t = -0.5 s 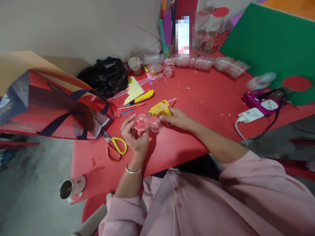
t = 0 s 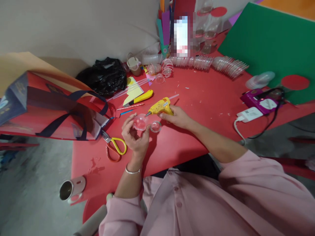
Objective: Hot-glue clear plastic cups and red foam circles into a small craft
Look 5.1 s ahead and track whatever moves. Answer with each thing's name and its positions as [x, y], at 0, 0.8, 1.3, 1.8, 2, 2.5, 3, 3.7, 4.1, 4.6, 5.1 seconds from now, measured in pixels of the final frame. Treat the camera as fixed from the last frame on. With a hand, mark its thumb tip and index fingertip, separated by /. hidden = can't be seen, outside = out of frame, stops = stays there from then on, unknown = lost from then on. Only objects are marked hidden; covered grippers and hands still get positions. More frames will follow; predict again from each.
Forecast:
clear plastic cup with red foam circle: [140, 123] [140, 122] [142, 121] [142, 122] [142, 122] [142, 124] [145, 127] [141, 125] [143, 122] [143, 120] [140, 121]
left hand: [151, 126]/[133, 122] [150, 127]/[133, 118] [150, 127]/[134, 116] [142, 125]/[137, 114] [138, 123]/[143, 117] [132, 118]/[147, 121] [134, 116]/[152, 122] [130, 116]/[147, 120] [139, 125]/[144, 117] [148, 127]/[138, 115] [150, 124]/[133, 119]

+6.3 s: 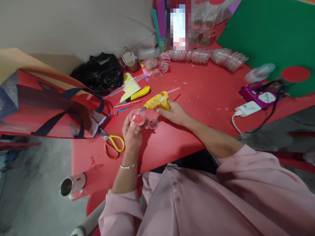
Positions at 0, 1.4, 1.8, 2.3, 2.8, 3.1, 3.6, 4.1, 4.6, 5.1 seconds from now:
clear plastic cup with red foam circle: [137, 118] [139, 122] [142, 124] [138, 121] [136, 121] [136, 121] [139, 122] [136, 120] [137, 118] [138, 117]
left hand: [134, 120]/[136, 113] [127, 112]/[146, 118] [130, 112]/[147, 121] [127, 112]/[143, 118] [124, 112]/[141, 118] [123, 112]/[142, 118] [127, 112]/[145, 118] [125, 115]/[139, 116] [132, 120]/[137, 114] [137, 122]/[136, 112]

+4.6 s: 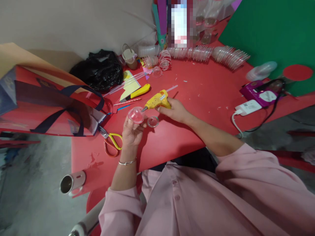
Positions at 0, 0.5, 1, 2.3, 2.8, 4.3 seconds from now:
yellow hot glue gun: [158, 101] [158, 100] [161, 96] [172, 90] [172, 92] [173, 93]
left hand: [132, 117]/[137, 112] [136, 120]/[135, 110] [130, 116]/[136, 112] [141, 117]/[132, 113] [143, 116]/[134, 112] [138, 114]/[131, 112]
right hand: [156, 108]/[158, 107] [156, 108]/[158, 107] [158, 105]/[159, 103] [176, 91]/[177, 95] [177, 97]/[177, 96] [179, 91]/[174, 84]

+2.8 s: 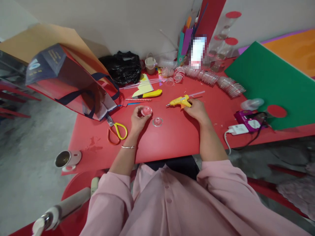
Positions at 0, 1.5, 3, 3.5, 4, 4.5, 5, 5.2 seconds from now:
clear plastic cup with red foam circle: [146, 111] [143, 109] [149, 112] [149, 110] [154, 116] stops
clear plastic cup: [157, 121] [157, 121] [166, 111] [167, 111] [166, 111] [167, 110] [161, 115] [160, 115]
left hand: [151, 115]/[145, 109] [148, 111]/[142, 109] [144, 108]/[148, 108] [150, 111]/[144, 106] [157, 121]/[150, 119] [156, 120]/[146, 121] [164, 124]/[158, 111] [163, 123]/[156, 111]
right hand: [183, 107]/[183, 106] [187, 102]/[184, 95] [167, 110]/[164, 103] [166, 111]/[164, 107] [167, 110]/[165, 107] [169, 110]/[165, 106] [164, 117]/[162, 110] [163, 119]/[161, 111]

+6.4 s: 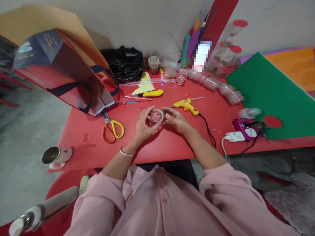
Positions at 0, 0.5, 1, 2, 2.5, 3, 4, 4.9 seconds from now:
clear plastic cup: [157, 116] [158, 117] [156, 116] [146, 109] [145, 110] [148, 110] [154, 112] [153, 112]
left hand: [160, 122]/[154, 107] [162, 123]/[156, 110] [160, 121]/[155, 109] [149, 113]/[142, 104] [151, 115]/[143, 103] [153, 114]/[145, 104] [154, 118]/[150, 106] [155, 117]/[151, 106]
right hand: [165, 116]/[161, 110] [164, 116]/[160, 111] [167, 110]/[163, 109] [166, 111]/[164, 108] [165, 112]/[164, 109] [165, 112]/[164, 109] [153, 120]/[154, 105] [153, 120]/[153, 104]

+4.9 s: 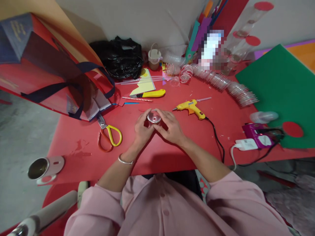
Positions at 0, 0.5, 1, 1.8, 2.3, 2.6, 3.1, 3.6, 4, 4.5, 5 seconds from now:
clear plastic cup with red foam circle: [155, 122] [155, 122] [155, 122] [155, 122] [155, 122] [155, 123] [153, 122] [154, 122] [157, 124] stops
clear plastic cup: [155, 117] [154, 117] [154, 117] [154, 117] [154, 117] [154, 117] [151, 117] [153, 118] [156, 119] [159, 121] [157, 120]
left hand: [156, 122]/[152, 110] [156, 123]/[152, 109] [156, 122]/[152, 109] [156, 122]/[151, 109] [160, 123]/[148, 107] [159, 124]/[150, 108] [159, 123]/[147, 107] [159, 123]/[148, 107] [162, 126]/[153, 110] [165, 131]/[153, 109] [162, 129]/[153, 110]
right hand: [154, 127]/[154, 108] [154, 127]/[155, 107] [153, 127]/[156, 107] [154, 128]/[158, 107] [154, 128]/[161, 106] [154, 128]/[161, 105] [155, 129]/[163, 104] [155, 130]/[164, 105] [155, 131]/[164, 105] [172, 123]/[171, 102] [176, 115]/[175, 98]

